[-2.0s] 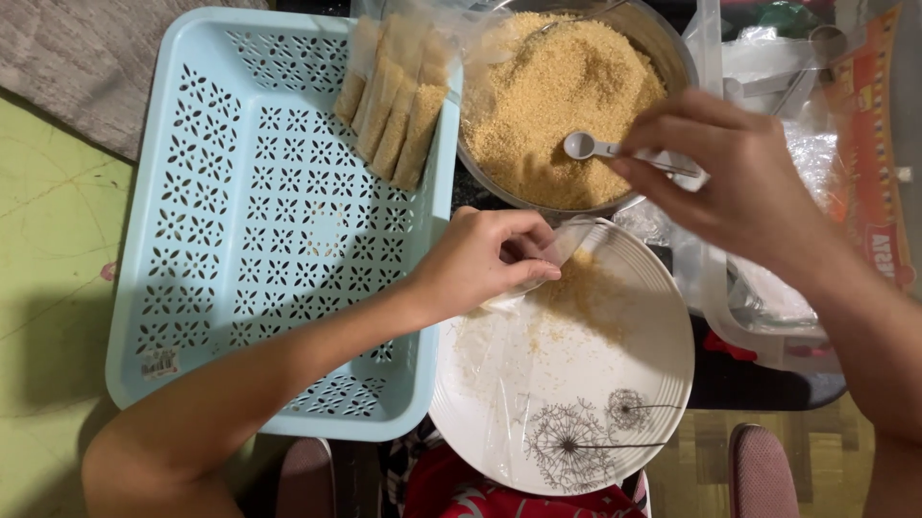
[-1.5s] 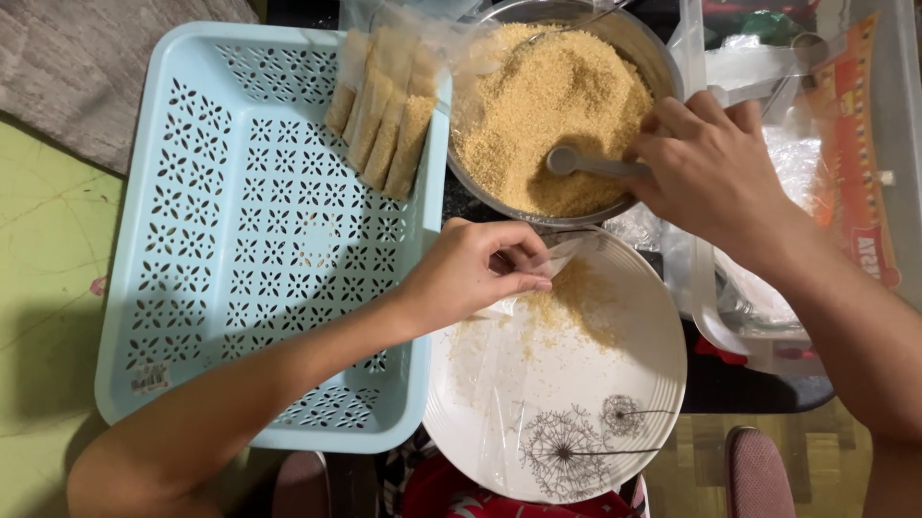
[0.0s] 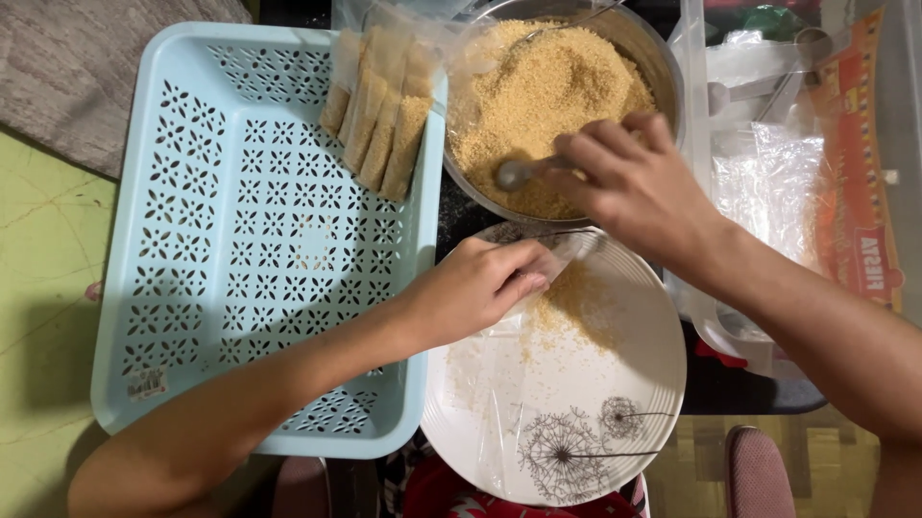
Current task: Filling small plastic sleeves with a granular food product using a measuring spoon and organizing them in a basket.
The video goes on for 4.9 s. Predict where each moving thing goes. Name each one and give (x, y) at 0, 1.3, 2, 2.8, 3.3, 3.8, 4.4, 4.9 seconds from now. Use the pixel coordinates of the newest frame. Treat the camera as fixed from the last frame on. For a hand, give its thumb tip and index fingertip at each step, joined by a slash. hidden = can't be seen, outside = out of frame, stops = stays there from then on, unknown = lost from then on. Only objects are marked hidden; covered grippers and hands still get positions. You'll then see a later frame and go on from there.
grey measuring spoon: (547, 167) (605, 157) (616, 186) (612, 192) (610, 194) (601, 209) (583, 153) (604, 157)
left hand: (546, 284)/(550, 273) (538, 265)/(547, 256) (528, 260)/(547, 250) (529, 262)/(551, 246) (535, 265)/(549, 251) (535, 265)/(542, 251) (542, 284)/(546, 260) (543, 282)/(545, 255)
right hand: (569, 185)/(547, 169) (612, 165)/(598, 145) (621, 190)/(615, 169) (613, 193)/(610, 179) (613, 183)/(613, 176) (603, 199)/(603, 207) (588, 158)/(579, 151) (603, 172)/(595, 148)

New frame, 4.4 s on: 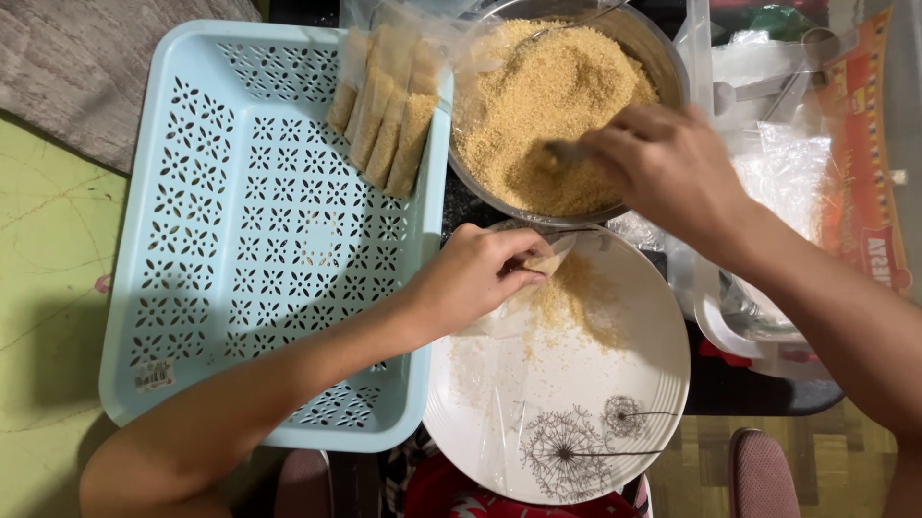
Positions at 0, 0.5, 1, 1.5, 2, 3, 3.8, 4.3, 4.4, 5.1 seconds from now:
grey measuring spoon: (588, 152) (608, 156) (619, 204) (631, 186) (632, 197) (628, 214) (613, 221) (612, 220) (604, 231) (574, 260)
left hand: (545, 282)/(549, 258) (546, 280)/(548, 253) (548, 285)/(554, 258) (550, 285)/(558, 254) (544, 278)/(555, 252) (537, 273)/(554, 250) (545, 280)/(556, 249) (549, 279)/(557, 251) (550, 276)/(554, 254) (542, 287)/(540, 292)
right hand: (593, 158)/(584, 150) (607, 170)/(599, 147) (616, 225)/(607, 197) (629, 204)/(619, 175) (638, 207)/(620, 190) (634, 216)/(625, 203) (633, 219)/(622, 213) (638, 227)/(627, 213) (619, 242)/(604, 223) (576, 271)/(569, 256)

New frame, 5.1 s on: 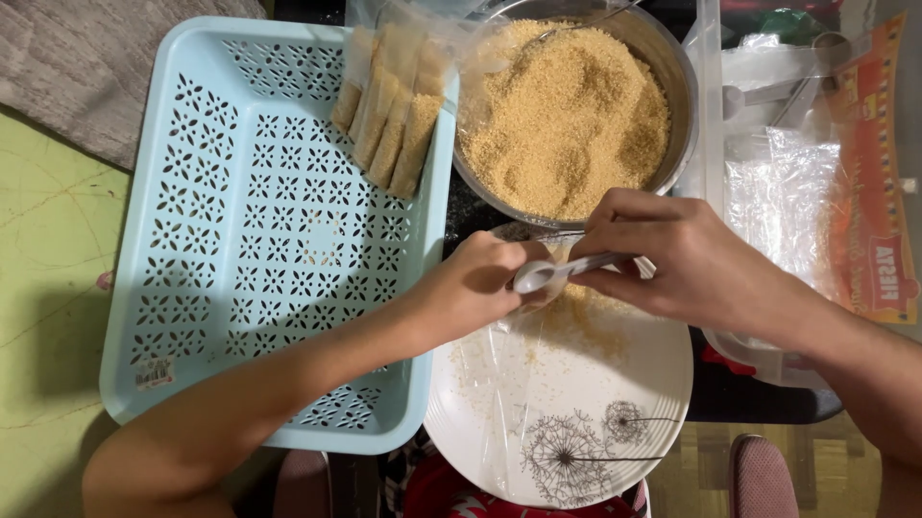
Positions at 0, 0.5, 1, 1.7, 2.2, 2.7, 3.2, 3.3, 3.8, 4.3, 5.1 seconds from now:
grey measuring spoon: (579, 265) (614, 152) (602, 171) (630, 217) (630, 212) (620, 216) (623, 144) (601, 170) (625, 179) (636, 213) (631, 173)
clear plastic sleeve: (539, 292) (544, 288) (547, 286) (547, 277) stops
left hand: (546, 291)/(543, 296) (540, 298)/(550, 279) (541, 296)/(549, 279) (545, 285)/(553, 273) (542, 284)/(552, 275) (541, 284)/(542, 276) (541, 292)/(551, 267) stops
right hand: (581, 276)/(574, 261) (624, 146)/(602, 138) (598, 180)/(589, 159) (638, 226)/(621, 209) (634, 215)/(625, 204) (631, 217)/(624, 212) (610, 143)/(603, 136) (593, 170)/(586, 157) (622, 187)/(607, 172) (644, 217)/(628, 202) (639, 175)/(628, 167)

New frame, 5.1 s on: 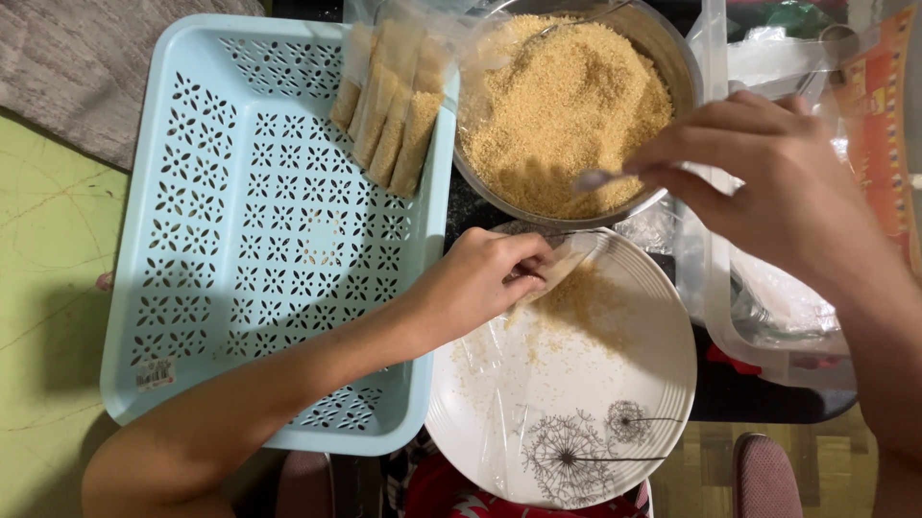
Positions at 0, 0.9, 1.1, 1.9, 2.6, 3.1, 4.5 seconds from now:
grey measuring spoon: (634, 173) (631, 172) (638, 186) (638, 198) (622, 170) (598, 169) (637, 194)
left hand: (543, 291)/(554, 266) (543, 289)/(552, 264) (542, 285)/(550, 263) (539, 281)/(552, 252) (544, 285)/(553, 259) (540, 278)/(551, 260) (535, 271)/(550, 255)
right hand: (642, 174)/(631, 166) (625, 184)/(615, 158) (634, 201)/(626, 174) (635, 209)/(629, 196) (626, 175)/(615, 165) (588, 185)/(584, 163) (628, 211)/(620, 192)

